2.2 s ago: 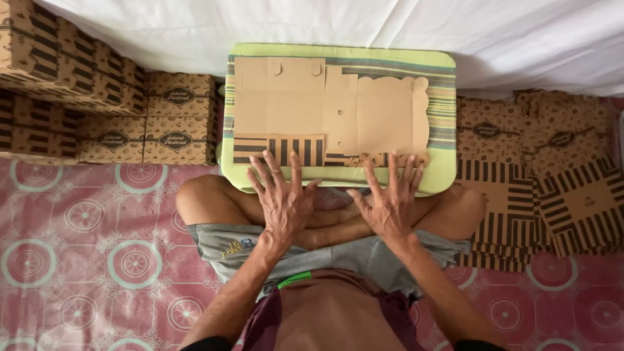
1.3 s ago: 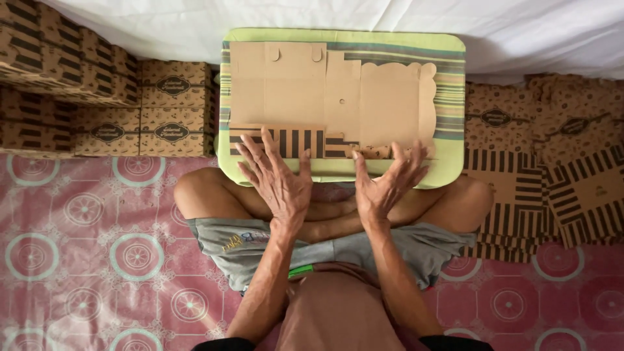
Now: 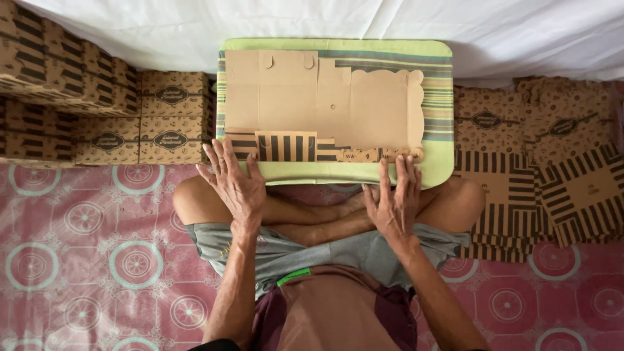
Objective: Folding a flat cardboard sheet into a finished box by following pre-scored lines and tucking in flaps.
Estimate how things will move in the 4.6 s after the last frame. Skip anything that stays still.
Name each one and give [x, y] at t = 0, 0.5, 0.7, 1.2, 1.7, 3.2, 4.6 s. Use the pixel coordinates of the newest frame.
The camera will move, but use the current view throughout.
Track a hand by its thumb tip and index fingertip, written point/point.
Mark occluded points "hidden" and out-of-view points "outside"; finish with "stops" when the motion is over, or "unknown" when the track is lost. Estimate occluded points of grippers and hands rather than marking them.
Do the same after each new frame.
left hand: [253, 156]/[227, 138] [244, 154]/[223, 137] [244, 153]/[222, 136] [227, 149]/[214, 133] [210, 153]/[208, 151] [270, 177]/[260, 158] [342, 158]/[343, 173]
right hand: [363, 184]/[381, 158] [377, 185]/[393, 159] [382, 187]/[399, 159] [411, 180]/[431, 155] [419, 152]/[437, 135] [425, 142]/[441, 132] [417, 162]/[414, 173]

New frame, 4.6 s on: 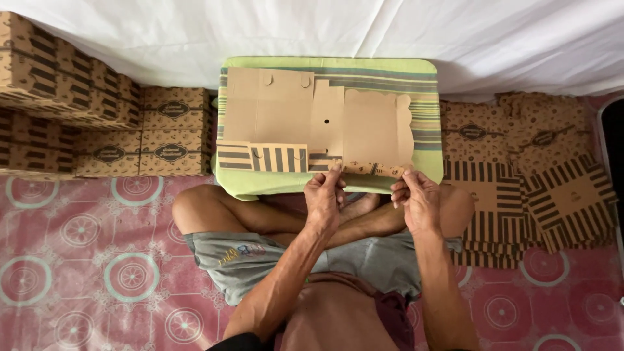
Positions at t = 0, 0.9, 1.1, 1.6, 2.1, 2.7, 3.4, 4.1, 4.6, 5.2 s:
brown cardboard box blank with striped flaps: [318, 123] [324, 123] [331, 124] [334, 129] [341, 132] [325, 156] [312, 160] [330, 167] [327, 133] [321, 134]
left hand: [335, 166]/[337, 181] [300, 174]/[314, 177] [262, 171]/[280, 178] [246, 172]/[258, 182] [236, 153]/[253, 159] [295, 199]/[309, 213] [294, 230]/[276, 207] [258, 178]/[261, 167] [281, 88]/[280, 66] [317, 203]/[319, 194]
right hand: [408, 169]/[405, 179] [415, 166]/[412, 177] [424, 167]/[421, 175] [426, 170]/[424, 179] [426, 193]/[421, 200] [320, 260]/[309, 259] [371, 178]/[368, 180] [378, 182]/[378, 174] [347, 165]/[351, 150] [380, 204]/[375, 201]

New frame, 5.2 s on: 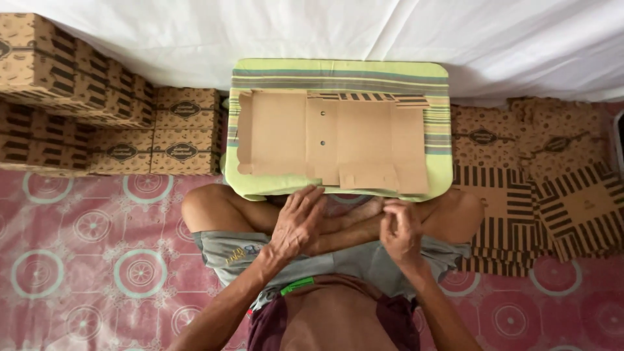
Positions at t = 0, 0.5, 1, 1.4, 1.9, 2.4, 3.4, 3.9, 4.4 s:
brown cardboard box blank with striped flaps: [331, 137] [332, 128] [331, 128] [329, 130] stops
left hand: [325, 207]/[328, 197] [330, 189]/[329, 167] [331, 191]/[329, 163] [332, 186]/[333, 160] [323, 191]/[315, 176] [315, 187]/[328, 165] [311, 178]/[318, 160] [308, 173]/[318, 153] [323, 173]/[318, 156]
right hand: [388, 210]/[383, 206] [415, 178]/[419, 161] [412, 169]/[414, 161] [411, 163]/[421, 149] [393, 164]/[399, 159] [393, 185]/[380, 170] [397, 192]/[393, 168] [383, 192]/[388, 168] [383, 183]/[393, 169]

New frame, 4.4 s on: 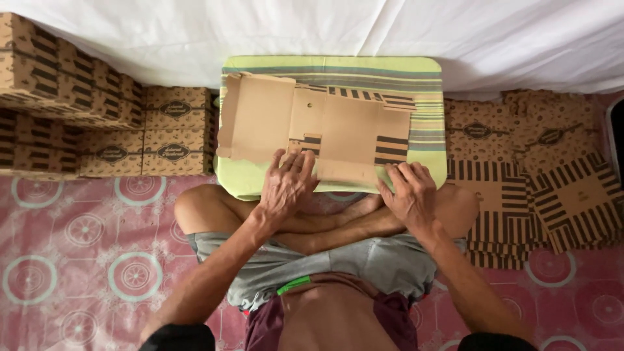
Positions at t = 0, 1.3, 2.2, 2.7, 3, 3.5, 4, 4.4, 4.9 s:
brown cardboard box blank with striped flaps: [317, 125] [315, 121] [314, 121] [317, 121] [318, 117] [318, 121] [346, 122] stops
left hand: [316, 170]/[311, 152] [335, 182]/[320, 151] [337, 177]/[337, 150] [331, 181]/[315, 154] [286, 191]/[287, 195] [234, 154]/[235, 143] [287, 170]/[286, 172] [284, 161]/[275, 153] [277, 203]/[277, 190]
right hand: [377, 178]/[386, 164] [366, 163]/[387, 167] [355, 160]/[386, 164] [377, 162]/[391, 160] [402, 161]/[403, 149] [375, 159]/[387, 136] [415, 152]/[430, 138] [294, 198]/[294, 173] [288, 189]/[280, 167]

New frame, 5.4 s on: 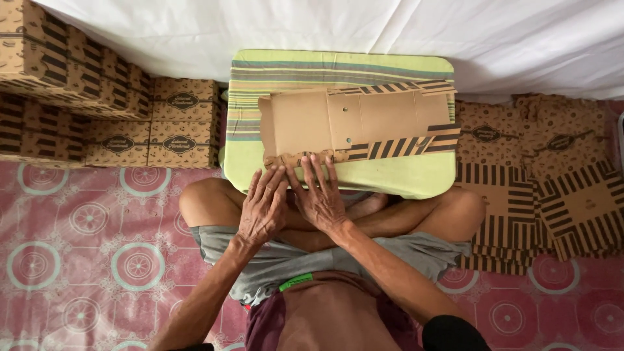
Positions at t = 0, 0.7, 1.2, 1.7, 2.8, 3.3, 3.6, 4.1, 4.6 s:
left hand: [280, 193]/[286, 178] [280, 191]/[283, 176] [283, 190]/[281, 176] [292, 189]/[294, 169] [285, 192]/[296, 173] stops
right hand: [296, 187]/[286, 166] [300, 187]/[288, 165] [311, 188]/[306, 166] [302, 187]/[298, 164] [320, 183]/[313, 163] [382, 192]/[394, 173] [377, 187]/[394, 158] [372, 186]/[379, 156] [368, 194]/[373, 158]

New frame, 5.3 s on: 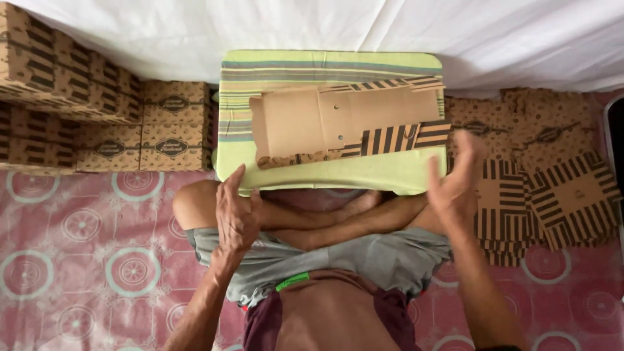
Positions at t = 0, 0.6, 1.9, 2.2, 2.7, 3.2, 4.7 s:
brown cardboard box blank with striped flaps: [349, 122] [348, 124] [333, 153] [332, 154] [333, 152] [331, 144] [333, 108]
left hand: [257, 191]/[240, 168] [248, 151]/[236, 137] [256, 90]/[247, 96] [264, 92]/[253, 88] [249, 86]/[260, 97] [288, 93]/[269, 74] [310, 156]/[307, 135]
right hand: [431, 156]/[457, 133] [428, 159]/[437, 167] [349, 250]/[352, 242] [341, 252]/[344, 245] [340, 251]/[342, 242] [334, 242]/[337, 233] [366, 194]/[378, 176]

